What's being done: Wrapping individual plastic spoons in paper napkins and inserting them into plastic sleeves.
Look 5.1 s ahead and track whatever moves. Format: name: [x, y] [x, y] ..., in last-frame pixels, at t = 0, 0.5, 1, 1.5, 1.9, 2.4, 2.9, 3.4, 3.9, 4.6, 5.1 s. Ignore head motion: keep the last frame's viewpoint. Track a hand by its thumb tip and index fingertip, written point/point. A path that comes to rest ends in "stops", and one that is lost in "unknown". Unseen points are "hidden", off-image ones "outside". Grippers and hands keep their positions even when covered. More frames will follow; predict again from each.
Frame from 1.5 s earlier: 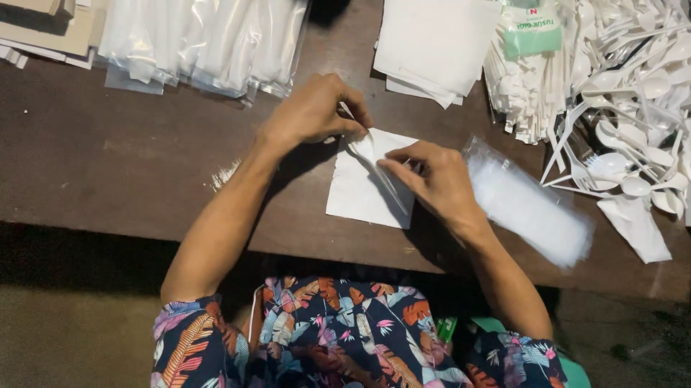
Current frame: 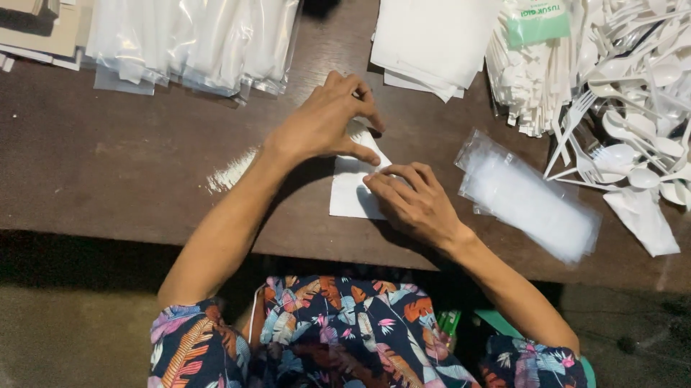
white paper napkin: [362, 181] [370, 184] [376, 182] [390, 134] [392, 134] [420, 116] [414, 125] [415, 127] [391, 96] [385, 106] [386, 111]
white plastic spoon and fork set: [373, 154] [377, 160] [377, 155] [407, 108] [408, 105] [435, 87] [418, 93] [400, 99] [370, 80] [376, 89] [384, 98]
left hand: [377, 167]/[377, 131] [369, 167]/[366, 140] [369, 171]/[374, 146] [406, 141]/[399, 87] [411, 132]/[406, 99] [408, 132]/[405, 104] [407, 125]/[410, 72] [418, 117]/[407, 106] [401, 86]/[383, 72] [408, 96]/[377, 74] [411, 107]/[380, 79]
right hand: [378, 192]/[367, 179] [377, 178]/[396, 169] [388, 176]/[388, 159] [401, 146]/[403, 134] [401, 146]/[404, 131] [421, 120]/[428, 110] [409, 136]/[411, 122] [392, 146]/[405, 150] [404, 124]/[396, 133] [389, 125]/[410, 100] [386, 136]/[388, 120]

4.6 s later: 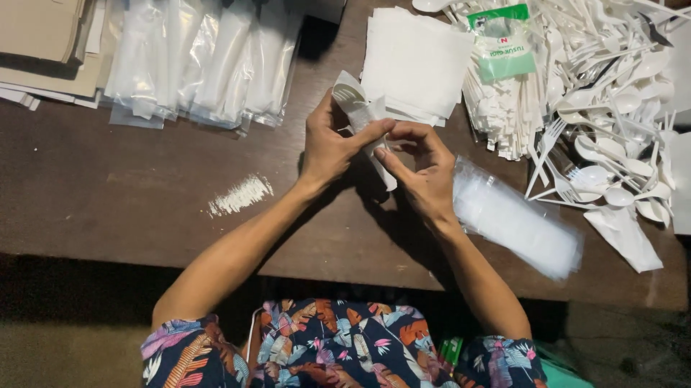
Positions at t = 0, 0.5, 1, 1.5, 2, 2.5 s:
white paper napkin: [370, 135] [372, 139] [383, 139] [379, 147] [370, 172] [373, 177]
white plastic spoon and fork set: [362, 121] [370, 129] [388, 123] [387, 124] [382, 158] [385, 157]
left hand: [391, 126]/[363, 108] [394, 136]/[366, 112] [391, 144]/[376, 116] [386, 130]/[373, 106] [384, 154]/[382, 135] [386, 176]/[390, 158]
right hand: [375, 152]/[393, 130] [373, 162]/[374, 148] [379, 154]/[381, 141] [381, 151]/[384, 139] [393, 144]/[407, 127] [395, 146]/[412, 122]

